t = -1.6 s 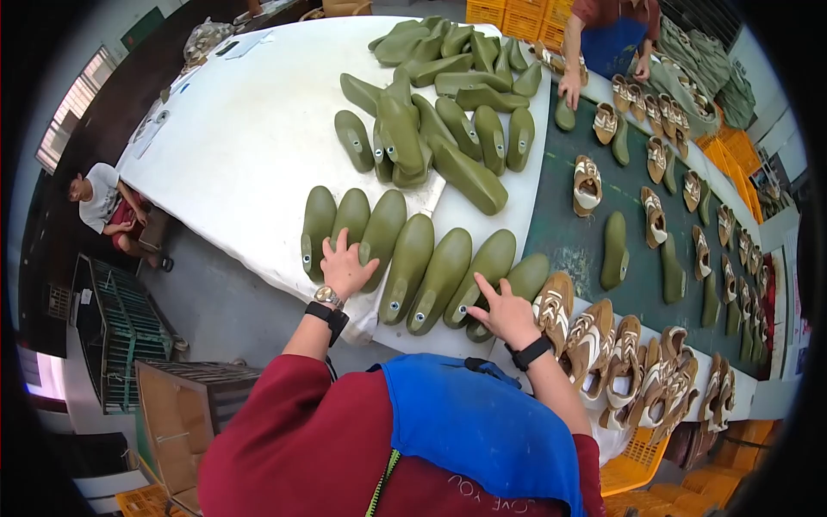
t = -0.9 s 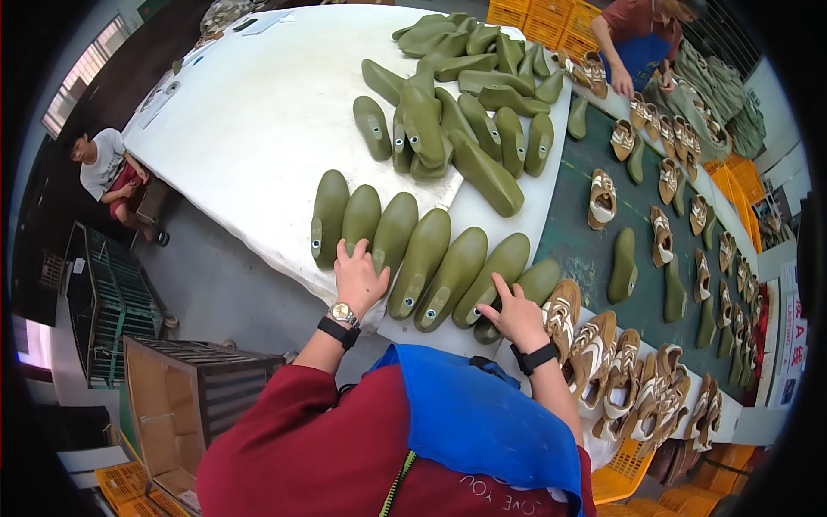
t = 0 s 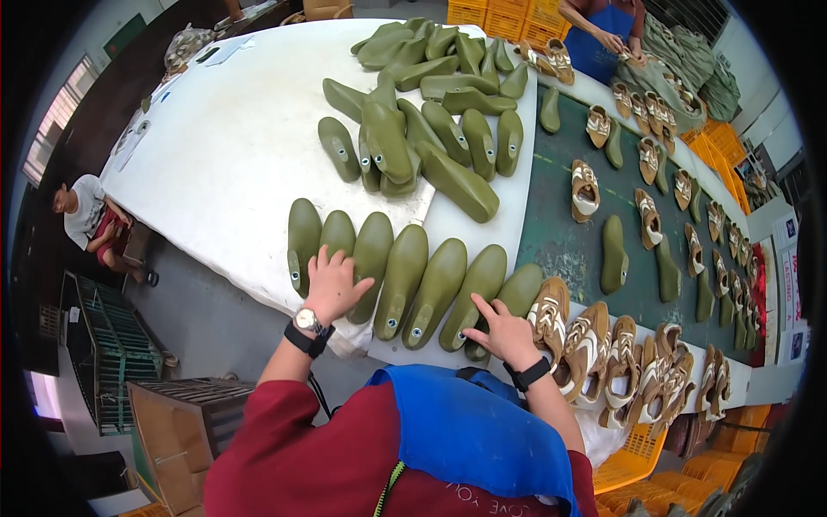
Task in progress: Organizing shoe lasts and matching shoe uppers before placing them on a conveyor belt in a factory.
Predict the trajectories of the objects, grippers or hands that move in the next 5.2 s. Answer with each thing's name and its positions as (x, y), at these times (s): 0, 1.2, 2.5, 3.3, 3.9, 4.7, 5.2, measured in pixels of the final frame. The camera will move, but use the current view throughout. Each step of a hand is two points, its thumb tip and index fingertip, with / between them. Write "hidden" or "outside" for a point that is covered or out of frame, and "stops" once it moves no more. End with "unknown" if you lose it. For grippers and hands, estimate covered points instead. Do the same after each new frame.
green plastic shoe last: (459, 184) (439, 203) (529, 229) (545, 194) stops
green plastic shoe last: (420, 125) (420, 125) (420, 125) (420, 125) (413, 140) (413, 147) (414, 140)
left hand: (367, 284)/(347, 265) (446, 265)/(481, 238) (498, 225)/(520, 194) (435, 181)/(439, 156) (428, 139)/(395, 133) (432, 149)/(422, 128) (454, 154)/(442, 138)
right hand: (465, 334)/(475, 295) (483, 180)/(490, 155) (535, 217)/(528, 226) (504, 179)/(511, 159) (478, 170)/(492, 148) (470, 163)/(485, 147) (472, 169)/(482, 150)

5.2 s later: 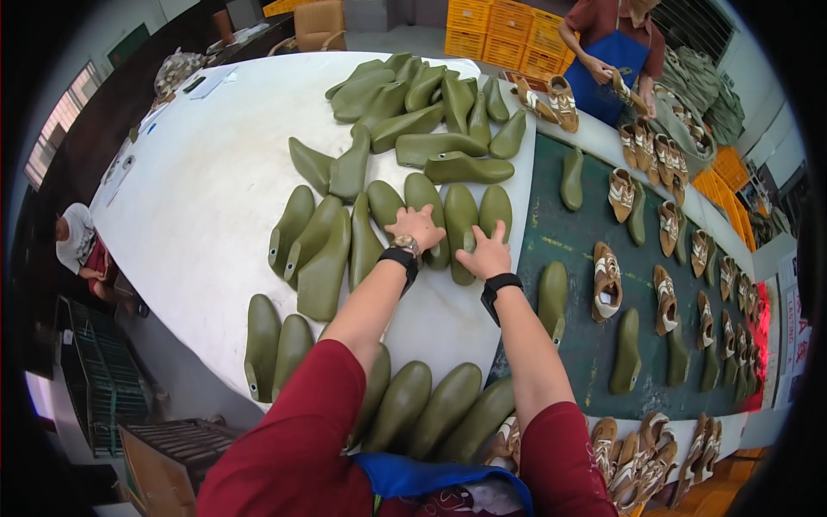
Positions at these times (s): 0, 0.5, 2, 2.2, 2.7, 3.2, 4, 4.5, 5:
green plastic shoe last: (495, 215) (511, 282) (507, 279) (507, 279) (507, 279) (501, 295) stops
green plastic shoe last: (461, 230) (470, 281) (468, 277) (468, 277) (468, 277) (462, 291) stops
green plastic shoe last: (426, 217) (434, 278) (430, 273) stops
green plastic shoe last: (389, 217) (401, 251) (396, 269) stops
green plastic shoe last: (324, 265) (324, 265) (317, 267) (332, 260) (335, 239) stops
green plastic shoe last: (310, 237) (310, 237) (310, 237) (310, 237) (310, 237) (295, 234) (293, 241) stops
green plastic shoe last: (291, 229) (291, 229) (291, 229) (291, 229) (291, 229) (275, 215) (271, 233) stops
green plastic shoe last: (349, 167) (349, 167) (349, 167) (349, 167) (349, 167) (349, 167) (346, 165) (351, 160) (335, 193)
left hand: (439, 235)/(426, 211) (439, 288)/(434, 257) (337, 276)/(327, 230) (357, 275)/(337, 225) (338, 249)/(337, 232) (304, 239)/(282, 224) (346, 199)/(333, 173) (358, 188)/(340, 162) (306, 178)/(282, 157)
right hand: (461, 256)/(476, 228) (457, 304)/(487, 292) (454, 300)/(482, 293) (458, 300)/(486, 293) (459, 294)/(490, 272) (448, 314)/(481, 291) (438, 315)/(474, 293) (438, 319)/(475, 296) (442, 308)/(473, 285)

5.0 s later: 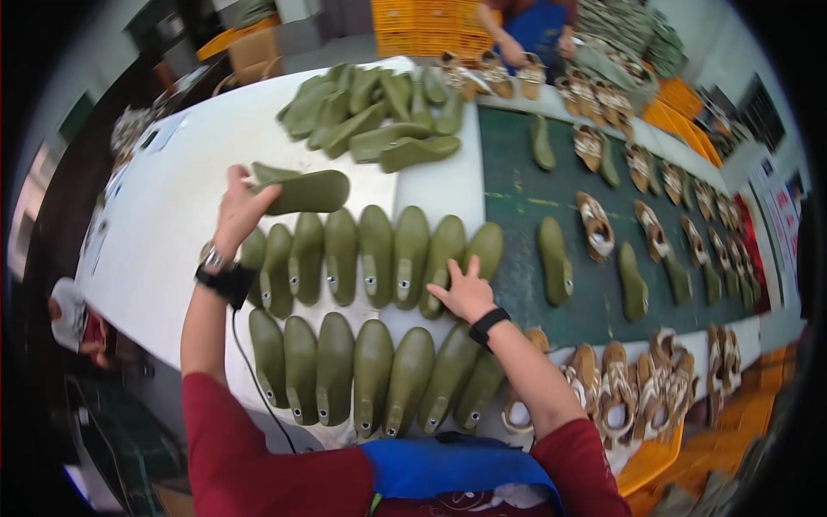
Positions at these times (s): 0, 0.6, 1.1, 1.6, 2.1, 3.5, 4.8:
green plastic shoe last: (304, 193) (367, 245) (353, 229) stops
green plastic shoe last: (269, 173) (269, 173) (269, 173) (283, 188) (317, 217) (346, 291) (346, 291)
brown and white shoe upper: (581, 377) (581, 377) hidden hidden hidden (552, 380) (578, 380)
brown and white shoe upper: (522, 394) (522, 394) (522, 394) (522, 394) (522, 394) (522, 377) (563, 390)
left hand: (274, 188)/(247, 175) (373, 272)/(353, 241) (306, 218)/(296, 209) (298, 189)/(279, 203) (274, 229)/(283, 228) (506, 431)/(516, 414) (573, 396)/(579, 388)
right hand: (431, 287)/(456, 259) (458, 272)/(484, 251) (454, 279)/(477, 255) (463, 292)/(478, 270) (464, 280)/(476, 258) (536, 420)/(554, 405) (588, 408)/(595, 391)

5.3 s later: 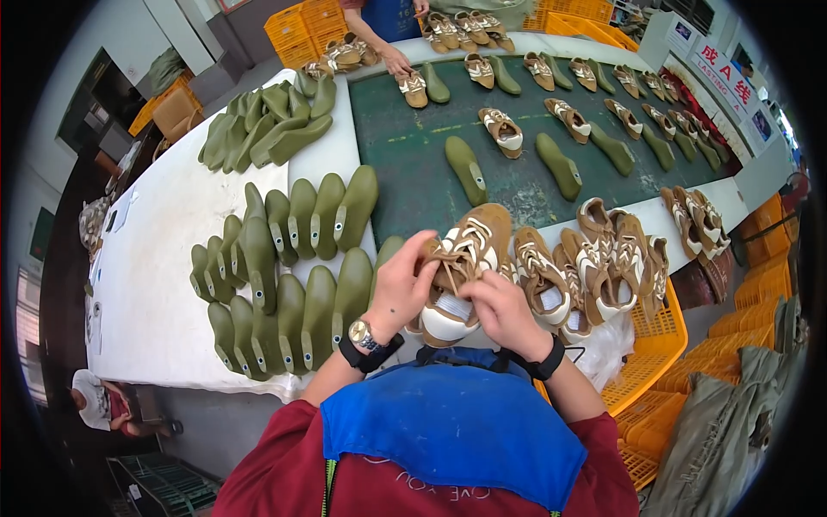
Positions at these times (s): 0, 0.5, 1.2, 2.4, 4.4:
green plastic shoe last: (386, 262) (386, 262) (383, 262) (382, 266) (409, 184)
brown and white shoe upper: (463, 269) (459, 280) (446, 150) (455, 143) (455, 143)
brown and white shoe upper: (414, 265) (414, 265) (414, 265) (414, 265) (480, 269)
left hand: (439, 265)/(443, 250) (440, 301)/(452, 295) (394, 284)/(391, 264) (371, 259)/(372, 251) (448, 312)/(458, 277)
right hand: (476, 301)/(467, 296) (496, 278)/(501, 257) (453, 165)/(453, 154) (666, 242)/(662, 223) (467, 297)/(466, 268)

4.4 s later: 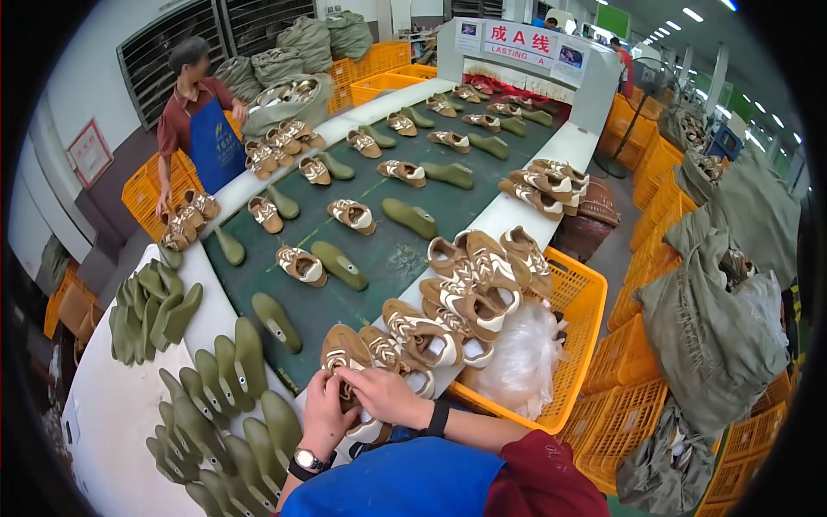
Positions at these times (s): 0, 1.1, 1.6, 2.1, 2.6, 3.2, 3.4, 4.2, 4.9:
green plastic shoe last: (196, 427) (196, 427) (196, 427) (196, 427) (205, 439) (312, 423) (308, 421) stops
brown and white shoe upper: (346, 366) (354, 391) (363, 402) (363, 402) (356, 406) (365, 395) (360, 402) (268, 312) (265, 294)
left hand: (355, 408)/(342, 379) (354, 407)/(341, 387) (261, 381)/(243, 362) (248, 395)/(222, 375) (204, 445)/(202, 443) (322, 443)/(304, 435) (330, 448)/(307, 430) (332, 444)/(306, 431) (339, 455)/(316, 440)
right hand: (358, 390)/(341, 369) (380, 439)/(376, 417) (378, 432)/(383, 411) (377, 426)/(380, 405) (369, 430)/(371, 411) (381, 415)/(381, 395) (376, 420)/(373, 400) (274, 323)/(274, 306) (272, 307)/(271, 300)

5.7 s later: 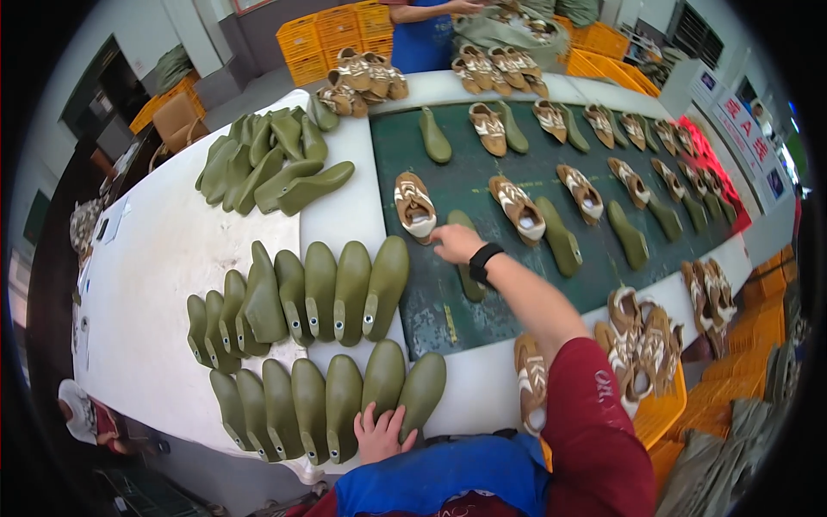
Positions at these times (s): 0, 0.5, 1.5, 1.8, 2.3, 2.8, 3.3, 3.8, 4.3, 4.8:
brown and white shoe upper: (532, 381) (532, 381) (498, 381) (482, 388) (467, 385) (467, 379) (465, 377) (466, 378) (467, 378) hidden
brown and white shoe upper: (577, 378) (577, 378) (549, 407) (536, 406) (522, 399) (517, 398) (517, 398) (517, 399) (518, 400) hidden
brown and white shoe upper: hidden (612, 370) (612, 370) (612, 370) (618, 379) (591, 406) (630, 447) (630, 447) (630, 447) hidden
brown and white shoe upper: hidden hidden (592, 393) (592, 393) (592, 393) (592, 393) (587, 398) (601, 385) (611, 385) (611, 385)
brown and white shoe upper: hidden hidden (653, 360) (653, 360) (653, 360) (653, 360) (653, 360) (653, 360) (649, 354) (572, 396)
left hand: (414, 432)/(401, 408) (404, 422)/(394, 395) (525, 421)/(545, 395) (510, 427)/(531, 396) (495, 423)/(514, 393) stops
right hand: (437, 249)/(433, 240) (655, 366)/(651, 346) (584, 454)/(597, 428) (546, 429)/(556, 408) (622, 397)/(640, 381) (558, 404)/(570, 391) (583, 438)/(592, 431) (558, 431)/(584, 405) (629, 389)/(649, 369) (577, 402)/(575, 392)

